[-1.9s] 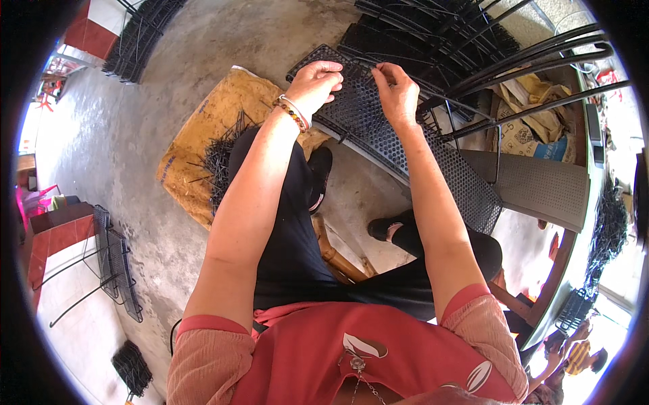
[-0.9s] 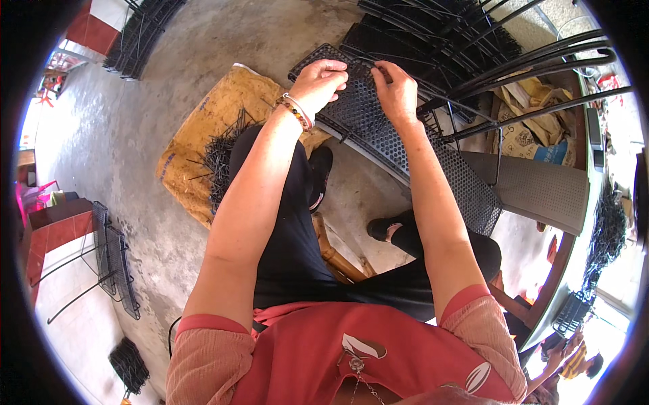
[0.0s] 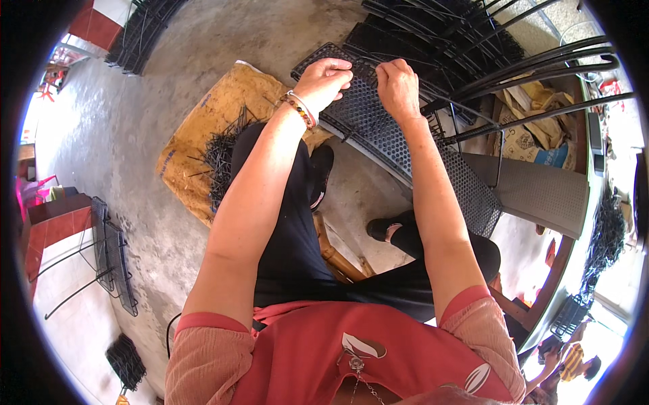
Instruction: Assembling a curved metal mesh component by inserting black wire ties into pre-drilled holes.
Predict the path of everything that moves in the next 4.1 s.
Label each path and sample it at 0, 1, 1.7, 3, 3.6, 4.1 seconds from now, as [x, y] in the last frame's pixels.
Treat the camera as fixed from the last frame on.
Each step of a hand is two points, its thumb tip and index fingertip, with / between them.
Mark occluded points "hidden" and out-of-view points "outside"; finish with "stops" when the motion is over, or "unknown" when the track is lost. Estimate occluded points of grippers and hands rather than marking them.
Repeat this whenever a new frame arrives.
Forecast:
right hand: [379, 71]/[380, 69] [418, 178]/[415, 169] [401, 175]/[395, 165] [393, 193]/[391, 172] [391, 191]/[388, 172] [392, 195]/[388, 177]

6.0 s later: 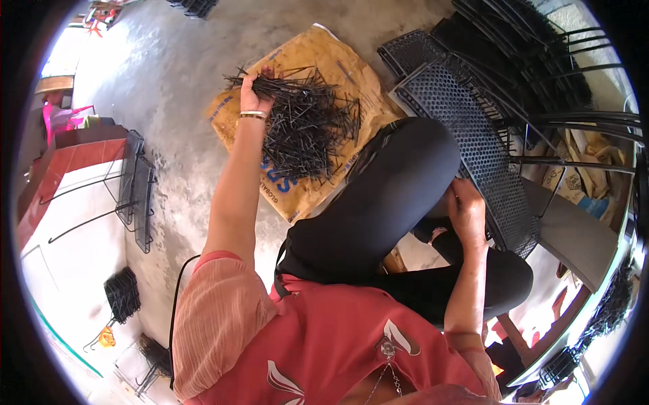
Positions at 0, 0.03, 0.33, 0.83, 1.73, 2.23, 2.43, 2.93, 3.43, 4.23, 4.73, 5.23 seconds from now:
bundle of black wire ties: [268, 86] [266, 86] [241, 82] [260, 95] [268, 82] [267, 80] [269, 86] [260, 105] [284, 120] [288, 135] [291, 128] [290, 114]
left hand: [254, 71]/[260, 71] [253, 70]/[258, 70] [222, 70]/[228, 72] [247, 71]/[254, 71] [262, 58]/[263, 58] [261, 52]/[264, 55] [273, 58]/[277, 58] [270, 80]/[284, 87] [299, 125]/[308, 116] [305, 140]/[315, 131] [308, 124]/[313, 119] [306, 95]/[310, 92]
right hand: [454, 192]/[452, 187] [456, 190]/[454, 185] [433, 149]/[440, 119] [323, 67]/[293, 74] [317, 78]/[307, 74] [316, 74]/[308, 71] [291, 79]/[296, 77] [325, 64]/[317, 73] [327, 67]/[315, 74] [318, 67]/[310, 69] [325, 71]/[320, 72] [358, 62]/[339, 60]

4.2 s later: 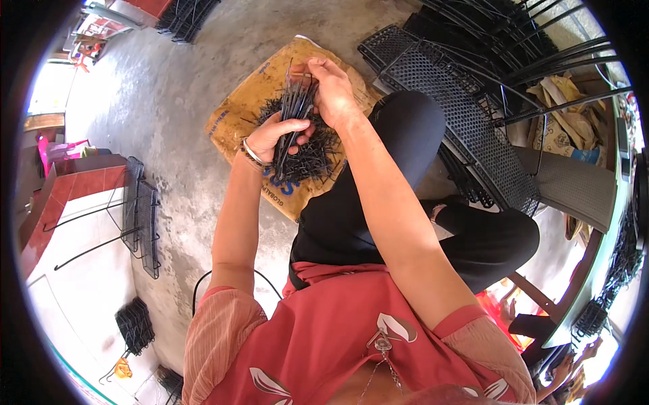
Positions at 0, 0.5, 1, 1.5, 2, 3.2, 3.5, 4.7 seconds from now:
bundle of black wire ties: [291, 122] [293, 116] [292, 101] [306, 63] [314, 70] [453, 170] [447, 155] [400, 78]
single black wire tie: hidden hidden hidden hidden hidden [459, 144] [517, 98] [437, 38]
left hand: [308, 122]/[315, 116] [308, 110]/[311, 107] [305, 82]/[308, 81] [334, 57]/[316, 46] [337, 66]/[333, 68] [469, 186]/[465, 179] [463, 167]/[458, 167] [414, 76]/[415, 75]
right hand: [311, 61]/[304, 64] [317, 64]/[313, 66] [344, 52]/[328, 55] [344, 63]/[320, 60] [343, 63]/[332, 71] [465, 125]/[463, 111] [521, 107]/[521, 97] [431, 37]/[435, 30]

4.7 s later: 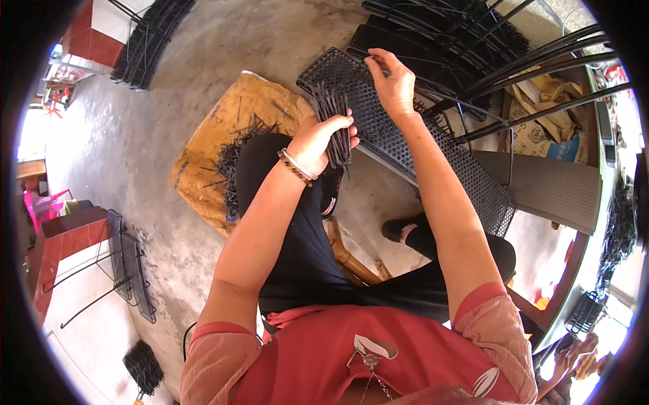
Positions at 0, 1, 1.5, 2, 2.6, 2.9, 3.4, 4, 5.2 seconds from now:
single black wire tie: [376, 61] [361, 62] [362, 60] hidden hidden hidden hidden hidden hidden
single black wire tie: hidden hidden hidden [359, 118] [387, 60] [373, 63] [374, 62] [367, 64] hidden
right hand: [369, 61]/[373, 52] [363, 65]/[365, 63] [364, 69]/[363, 66] [362, 91]/[358, 94] [382, 63]/[388, 60] [381, 66]/[385, 65] [373, 66]/[379, 58] [372, 69]/[372, 63] [379, 77]/[368, 61]

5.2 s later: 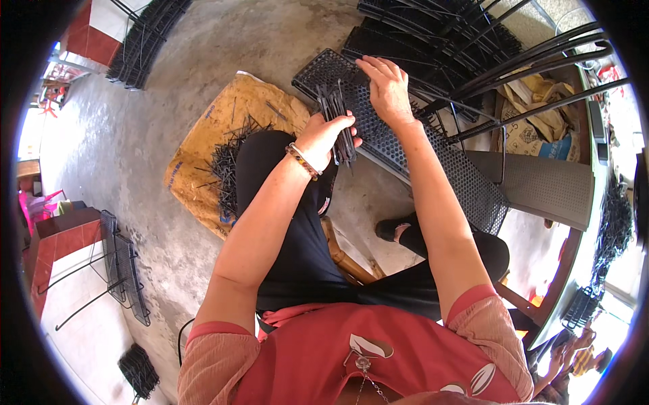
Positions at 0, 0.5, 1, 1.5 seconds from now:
bundle of black wire ties: [338, 124] [341, 125] [354, 137] [350, 139]
single black wire tie: hidden hidden [369, 123] [392, 96]
left hand: [353, 117]/[353, 116] [357, 120]/[356, 117] [370, 134]/[374, 131] [366, 133]/[366, 131]
right hand: [374, 78]/[363, 62] [376, 79]/[371, 65] [374, 115]/[368, 116] [398, 82]/[399, 81]

